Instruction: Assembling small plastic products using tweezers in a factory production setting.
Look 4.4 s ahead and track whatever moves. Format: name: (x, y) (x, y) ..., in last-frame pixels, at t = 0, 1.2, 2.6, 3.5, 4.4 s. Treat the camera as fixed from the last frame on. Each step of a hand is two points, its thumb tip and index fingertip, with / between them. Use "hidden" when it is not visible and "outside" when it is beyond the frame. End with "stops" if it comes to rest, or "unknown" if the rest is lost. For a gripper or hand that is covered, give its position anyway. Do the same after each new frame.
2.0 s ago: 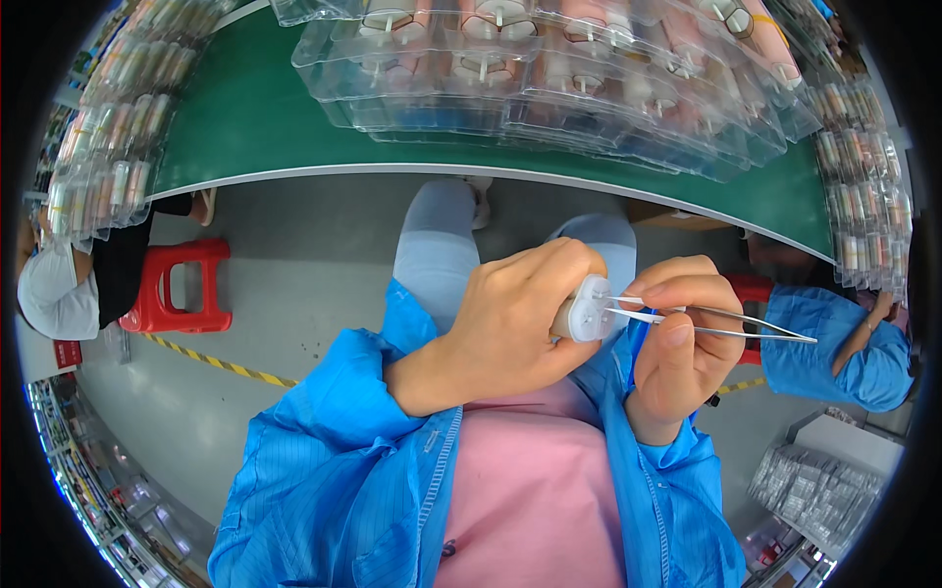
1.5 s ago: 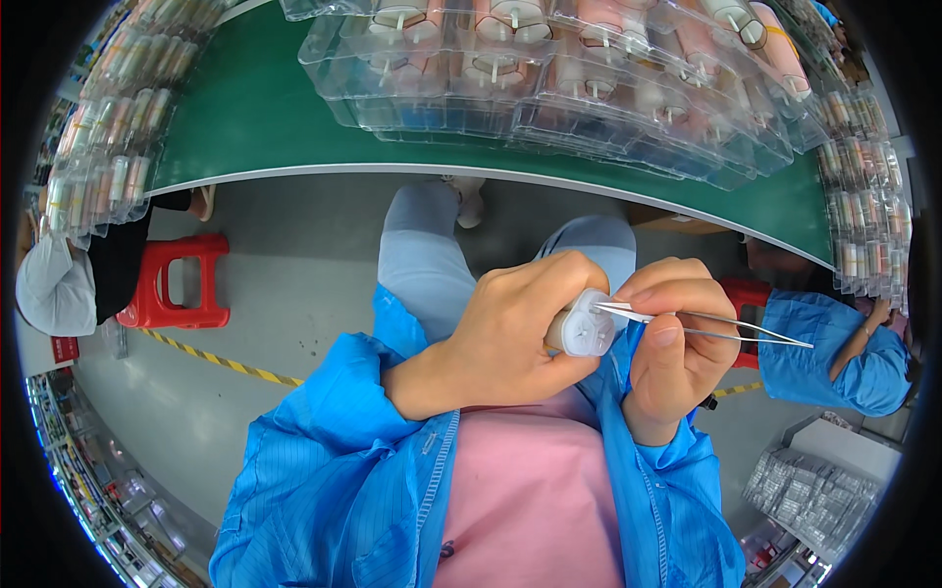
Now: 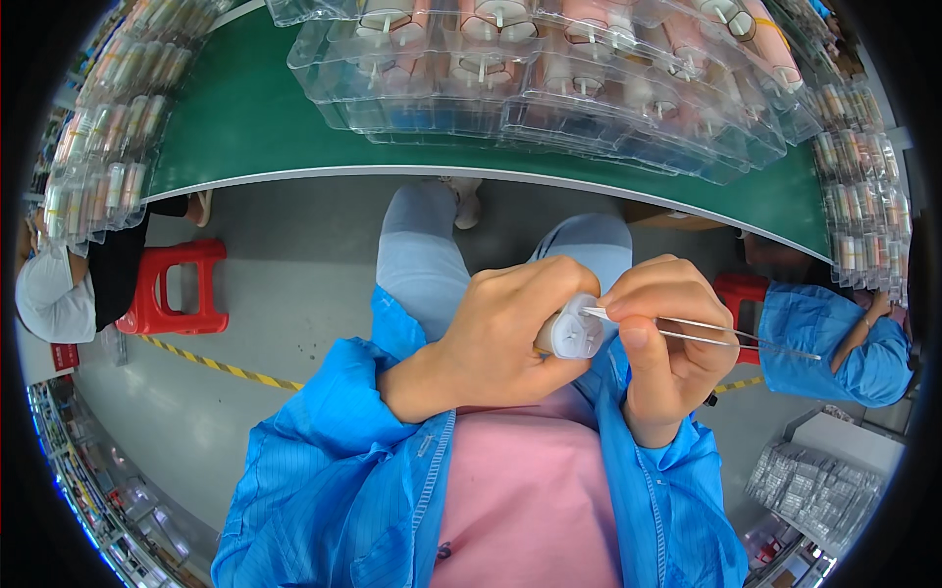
metal tweezers with white tips: (701, 332) (711, 317) (691, 295) (691, 314) (700, 312)
rubber-banded bundle of three plastic tubes: (573, 328) (584, 300) stops
left hand: (587, 338)/(588, 304) (591, 346)/(604, 279) (624, 329)/(586, 286) (618, 322)/(590, 285) (621, 312)/(593, 281)
right hand: (605, 321)/(617, 303) (672, 319)/(658, 284) (648, 295)/(632, 272) (652, 314)/(641, 288) (635, 307)/(635, 289)

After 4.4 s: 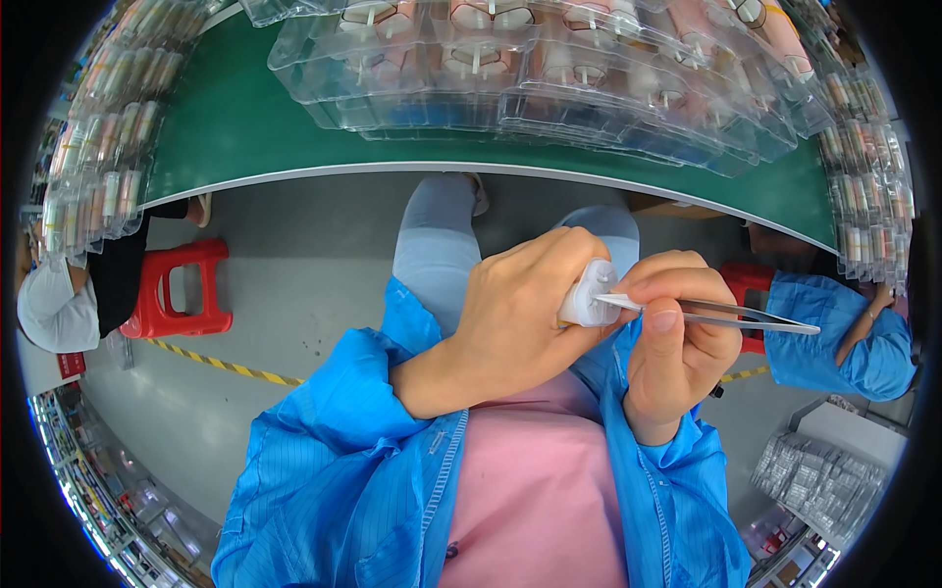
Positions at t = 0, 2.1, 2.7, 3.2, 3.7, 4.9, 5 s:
metal tweezers with white tips: (708, 313) (710, 333) (713, 325) (704, 347) (706, 353) (706, 321) (706, 322)
rubber-banded bundle of three plastic tubes: (589, 295) (584, 306) (583, 306) (586, 308) (585, 311) stops
left hand: (626, 310)/(597, 279) (580, 305)/(581, 273) (600, 314)/(594, 284) (603, 316)/(598, 285) (592, 308)/(589, 281) (606, 325)/(599, 292) (605, 325)/(600, 292)
right hand: (641, 308)/(641, 289) (607, 320)/(619, 302) (657, 321)/(649, 301) (623, 335)/(631, 310) (604, 332)/(621, 315) (650, 317)/(644, 293) (645, 316)/(642, 293)

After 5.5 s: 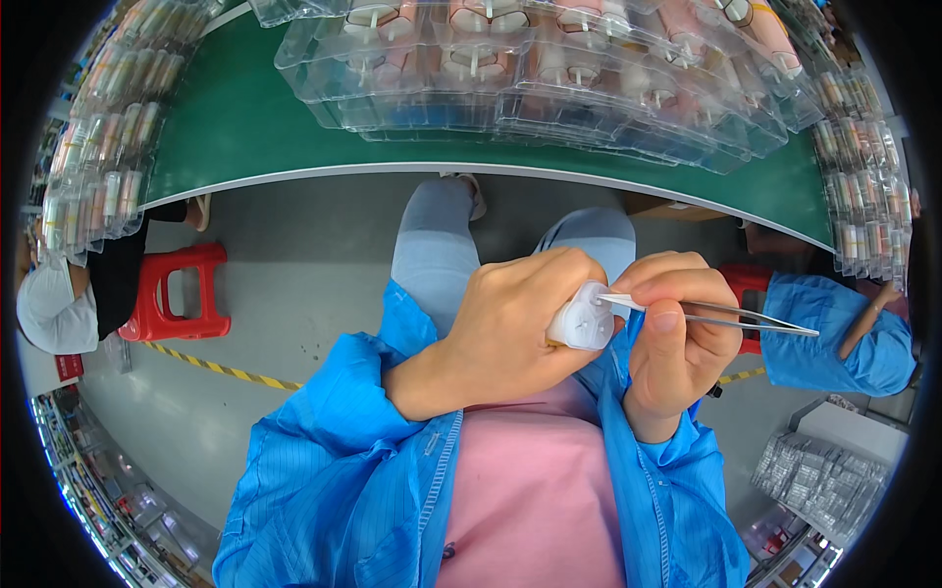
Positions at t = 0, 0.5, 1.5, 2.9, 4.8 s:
metal tweezers with white tips: (709, 315) (709, 323) (712, 323) (697, 335) (694, 334)
rubber-banded bundle of three plastic tubes: (583, 319) (579, 319) (570, 320) (578, 298) (578, 306)
right hand: (647, 305)/(643, 291) (617, 309)/(630, 291) (660, 326)/(653, 298) (626, 337)/(625, 304) (622, 333)/(622, 306)

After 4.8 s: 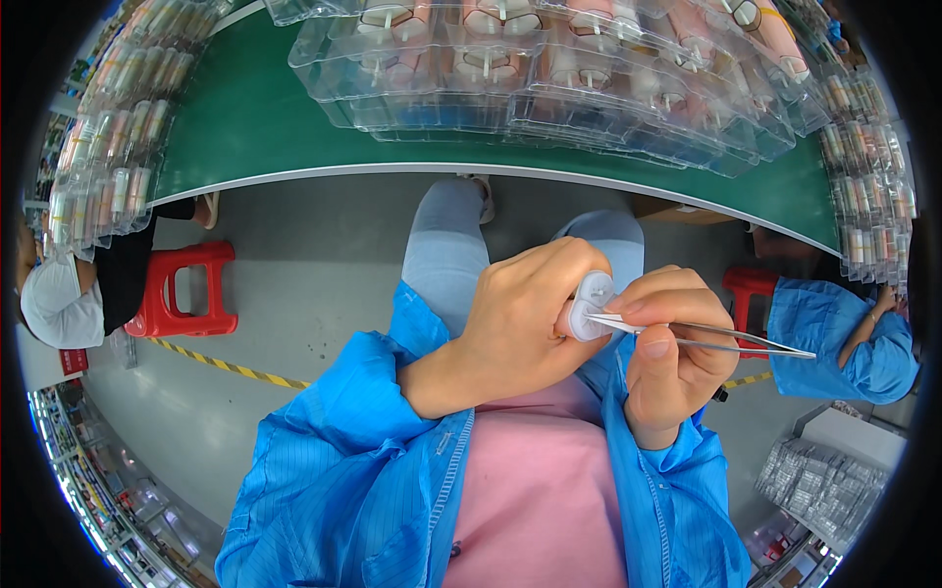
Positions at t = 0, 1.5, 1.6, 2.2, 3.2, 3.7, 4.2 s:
right hand: (631, 334)/(631, 307) (634, 326)/(635, 304) (635, 326)/(636, 304) (634, 324)/(635, 302) (637, 335)/(636, 309) (634, 331)/(635, 310) (613, 325)/(624, 309)

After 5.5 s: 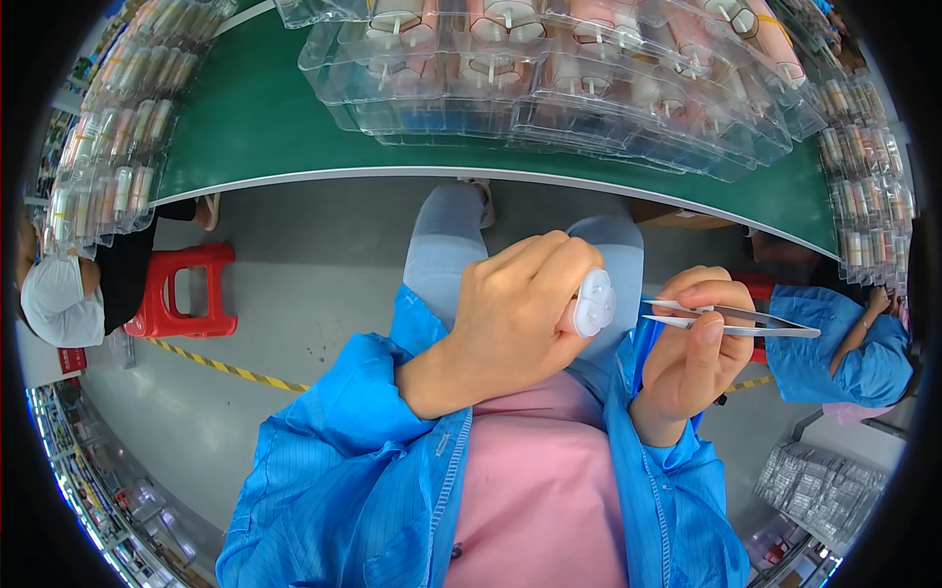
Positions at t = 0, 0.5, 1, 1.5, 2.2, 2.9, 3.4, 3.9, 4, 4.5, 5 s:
metal tweezers with white tips: (730, 320) (690, 503) (658, 556) (616, 550) (802, 511) (795, 221) (772, 166) (773, 163) (772, 164) (773, 160) (781, 174)
rubber-banded bundle of three plastic tubes: (589, 304) (587, 282) (586, 292) (586, 287) (579, 287) (560, 282) hidden outside outside outside hidden
left hand: (595, 295)/(587, 278) (617, 325)/(601, 243) (625, 341)/(599, 251) (615, 317)/(598, 244) (609, 332)/(599, 240) (591, 314)/(578, 235) unknown
right hand: (712, 322)/(689, 292) (589, 486)/(562, 462) (545, 523)/(536, 485) (538, 468)/(555, 441) (730, 540)/(673, 468) (799, 488)/(783, 469) (763, 146)/(753, 147) (764, 143)/(750, 142) (766, 145)/(752, 142) (750, 142)/(752, 136) (764, 153)/(759, 145)

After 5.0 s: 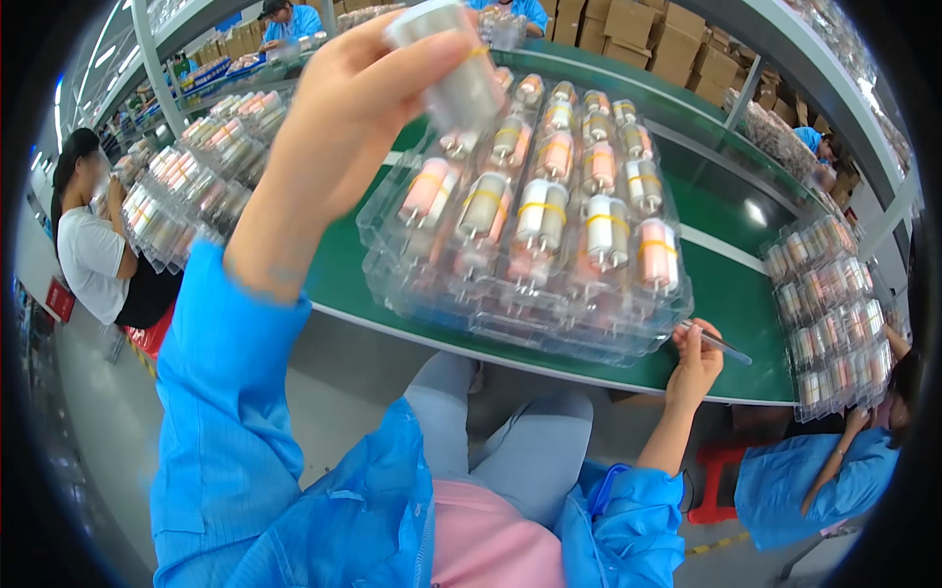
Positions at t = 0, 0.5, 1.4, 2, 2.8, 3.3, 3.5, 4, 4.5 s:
metal tweezers with white tips: (712, 341) (688, 410) (554, 452) (554, 455) (555, 461) (555, 467) (554, 463) (563, 463) (578, 439)
rubber-banded bundle of three plastic tubes: (449, 66) (485, 420) (489, 457) (491, 457) (488, 458) (490, 458) (488, 457) (484, 452) (509, 436)
left hand: (445, 51)/(461, 27) (517, 439)/(514, 388) (509, 471)/(501, 448) (512, 471)/(502, 447) (509, 468)/(500, 449) (502, 457)/(496, 442) (502, 456)/(494, 443) (505, 464)/(494, 446) (515, 452)/(515, 414)
right hand: (695, 327)/(693, 320) (665, 388)/(669, 381) (499, 455)/(507, 436) (494, 455)/(506, 435) (488, 455)/(502, 440) (481, 457)/(494, 444) (494, 460)/(505, 442) (514, 469)/(529, 446) (535, 439)/(542, 418)

